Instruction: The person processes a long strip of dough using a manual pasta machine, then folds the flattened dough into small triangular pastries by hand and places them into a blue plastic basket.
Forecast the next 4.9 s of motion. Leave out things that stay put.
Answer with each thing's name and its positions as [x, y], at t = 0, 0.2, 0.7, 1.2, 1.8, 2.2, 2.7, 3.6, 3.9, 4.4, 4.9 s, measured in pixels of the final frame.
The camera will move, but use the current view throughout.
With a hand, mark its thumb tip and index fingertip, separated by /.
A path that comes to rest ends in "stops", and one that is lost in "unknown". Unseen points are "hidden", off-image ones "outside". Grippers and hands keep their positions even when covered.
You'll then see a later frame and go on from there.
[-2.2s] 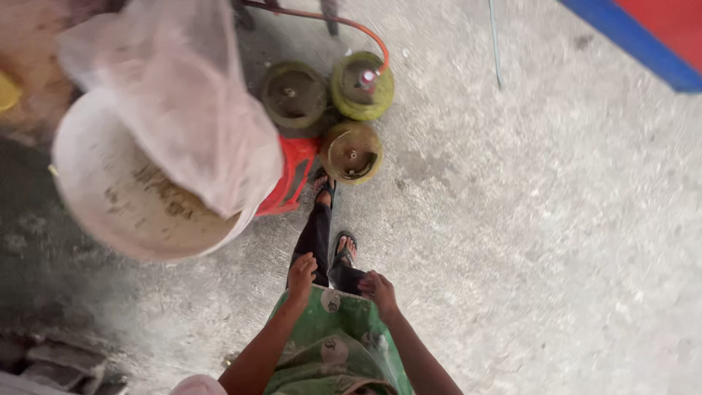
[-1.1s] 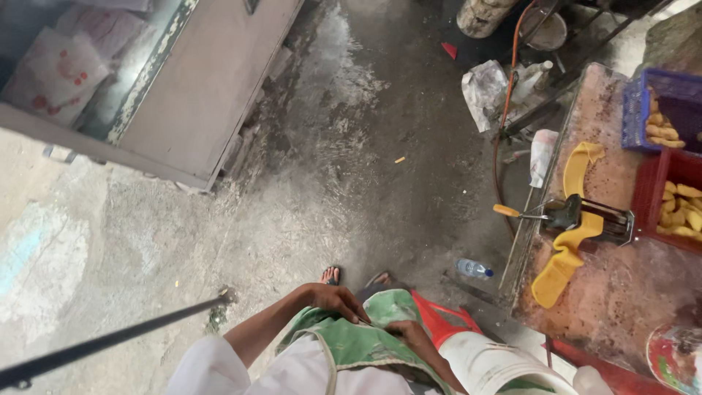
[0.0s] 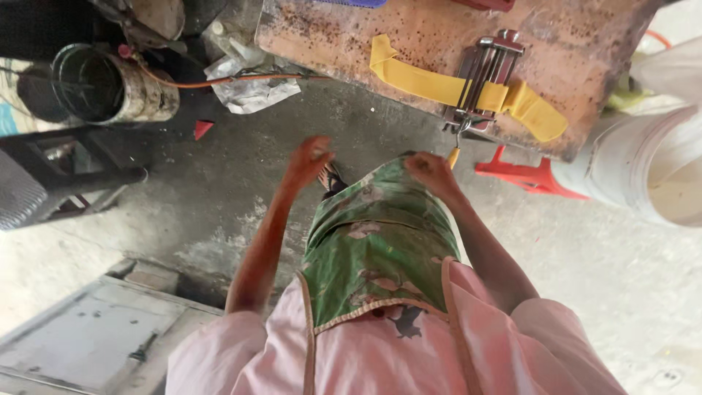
long yellow dough strip: [472, 93] [472, 93] [434, 122] [429, 142] [422, 133] [418, 142] [384, 97] [354, 75] [357, 71] [365, 75] [414, 147]
banana piece: hidden hidden hidden hidden hidden hidden [358, 59] [324, 62] [329, 58] [334, 52] [364, 36]
left hand: [330, 155]/[325, 140] [329, 102]/[327, 87] [320, 115]/[322, 105] [326, 83]/[325, 77] [332, 89]/[341, 82] [320, 80]/[322, 75] [315, 38]/[322, 44] [334, 59]/[322, 62] [338, 50]/[325, 59] [343, 53]/[340, 56] [380, 18]/[380, 41]
right hand: [409, 165]/[410, 162] [389, 90]/[391, 93] [359, 56]/[368, 49] [364, 81]/[367, 79] [313, 31]/[315, 31] outside [359, 58]/[365, 55] [331, 67]/[329, 64] [337, 65]/[337, 61] [357, 44]/[343, 38] [336, 113]/[326, 115]

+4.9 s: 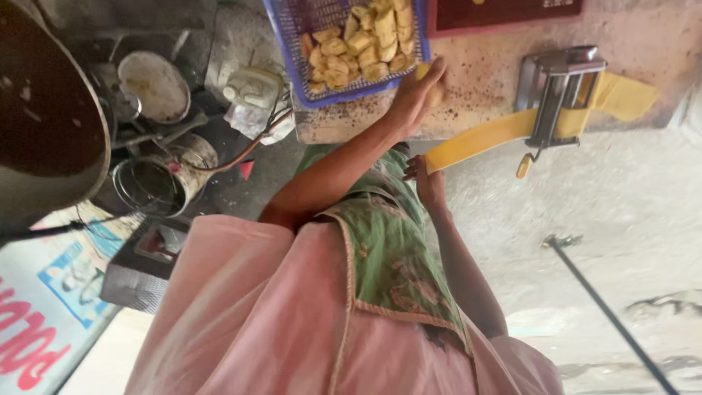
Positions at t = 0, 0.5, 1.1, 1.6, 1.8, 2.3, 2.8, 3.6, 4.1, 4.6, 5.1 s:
long yellow dough strip: [518, 125] [528, 117] [489, 100] [492, 102] [496, 97] [500, 95] [512, 94] [503, 81] [610, 66] stops
pasta machine crank with yellow grip: [524, 167] [524, 167] [524, 167] [524, 167] [524, 167] [524, 167] [524, 167] [524, 167] [524, 167] [524, 167] [531, 154]
banana piece: hidden hidden hidden [393, 91] [442, 116] [401, 101] [413, 105] [415, 87] outside hidden hidden
left hand: [441, 58]/[449, 76] [458, 137]/[452, 114] [398, 122]/[400, 117] [391, 108]/[397, 102] [399, 101]/[405, 101] [391, 104]/[397, 85] [429, 99]/[407, 105] [448, 70]/[434, 78] outside [557, 43]/[570, 15] outside/[598, 6]
right hand: [421, 154]/[411, 159] [334, 83]/[349, 65] [292, 90]/[296, 66] [389, 105]/[402, 89] [444, 127]/[452, 113] [406, 105]/[405, 98] [434, 101]/[424, 96] [443, 70]/[429, 75] [420, 126]/[407, 128] [409, 135]/[405, 134] [522, 105]/[539, 106]

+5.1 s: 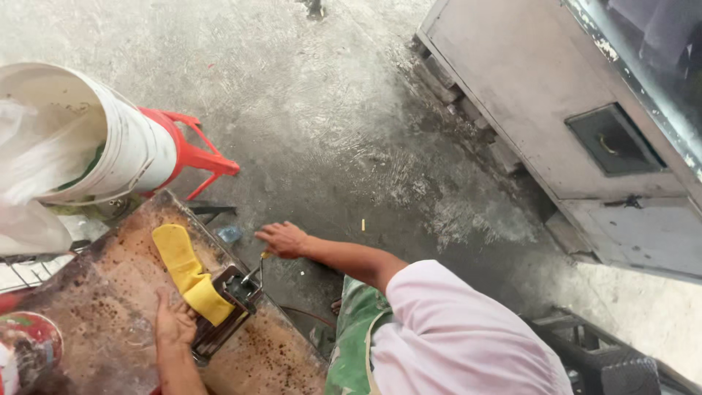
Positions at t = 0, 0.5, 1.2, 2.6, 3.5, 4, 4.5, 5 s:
long yellow dough strip: [192, 280] [188, 286] [178, 285] [205, 275] [214, 268] [211, 272] [214, 271] [218, 268]
pasta machine crank with yellow grip: [269, 252] [263, 263] [326, 321] [275, 277] [325, 324] [302, 279] [273, 251] [302, 282]
left hand: [167, 285]/[189, 278] [150, 278]/[176, 262] [134, 277]/[157, 260] [158, 270]/[170, 257] [162, 274]/[169, 263] [163, 283]/[168, 274] [244, 364]/[234, 367] [273, 315]/[253, 321]
right hand: [259, 248]/[253, 232] [271, 279]/[267, 275] [305, 317]/[308, 318] [278, 281]/[276, 273] [316, 319]/[326, 311] [306, 280]/[309, 283] [282, 261]/[282, 259] [298, 286]/[298, 279]

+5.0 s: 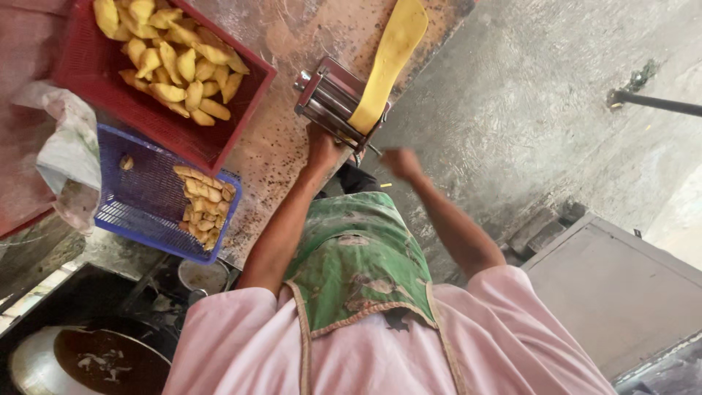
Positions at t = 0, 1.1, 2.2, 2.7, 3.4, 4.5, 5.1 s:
long yellow dough strip: [389, 64] [333, 167] [411, 43] [376, 109] [379, 102] [414, 112] [422, 99]
pasta machine crank with yellow grip: [392, 160] [450, 129] [424, 127] [421, 140] stops
left hand: [352, 140]/[345, 123] [261, 264]/[265, 265] outside [342, 173]/[344, 171] [340, 168]/[342, 153] [382, 159]/[390, 161] [370, 160]/[375, 158]
right hand: [385, 157]/[387, 153] [431, 136]/[425, 136] [413, 130]/[423, 110] [366, 152]/[350, 157] [432, 107]/[430, 96] [356, 201]/[353, 197] [276, 215]/[263, 210]

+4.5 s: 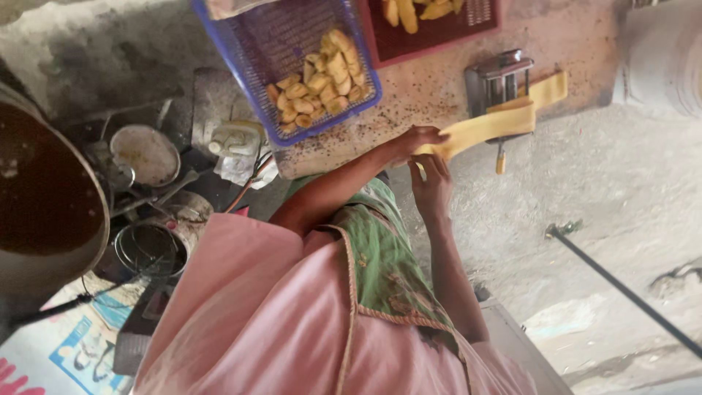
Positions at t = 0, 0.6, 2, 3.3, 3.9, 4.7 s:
long yellow dough strip: [496, 123] [506, 119] [452, 102] [538, 67] [515, 124] [489, 107]
banana piece: hidden hidden [396, 133] [378, 84] hidden hidden
left hand: [445, 140]/[445, 146] [435, 131]/[438, 132] [400, 126]/[403, 117] [398, 75]/[380, 103] [452, 154]/[452, 155] [401, 133]/[405, 131]
right hand: [419, 162]/[422, 158] [318, 105]/[312, 90] [413, 131]/[402, 127] [552, 86]/[531, 78] [384, 150]/[385, 145] [403, 108]/[408, 88]

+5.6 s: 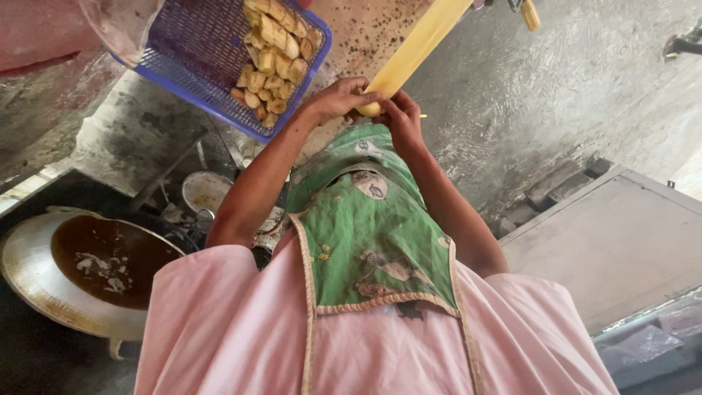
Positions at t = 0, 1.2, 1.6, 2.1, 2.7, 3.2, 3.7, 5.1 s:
long yellow dough strip: [419, 46] outside [501, 50] [511, 49] [506, 50] [492, 60] [450, 49] [436, 50]
banana piece: [369, 108] [309, 65] hidden hidden hidden hidden hidden hidden
banana piece: hidden hidden hidden hidden hidden [350, 111] [383, 115] [392, 92]
left hand: [377, 97]/[372, 100] [322, 43]/[330, 80] [462, 110]/[473, 103] [440, 111]/[441, 106] [444, 120]/[438, 113] [403, 120]/[404, 114] [367, 102]/[384, 109] [400, 74]/[398, 80]
right hand: [385, 96]/[379, 92] outside [371, 180]/[372, 178] [304, 115]/[301, 110] [318, 134]/[308, 123] [357, 108]/[356, 96] [386, 125]/[393, 114] [414, 72]/[388, 79]

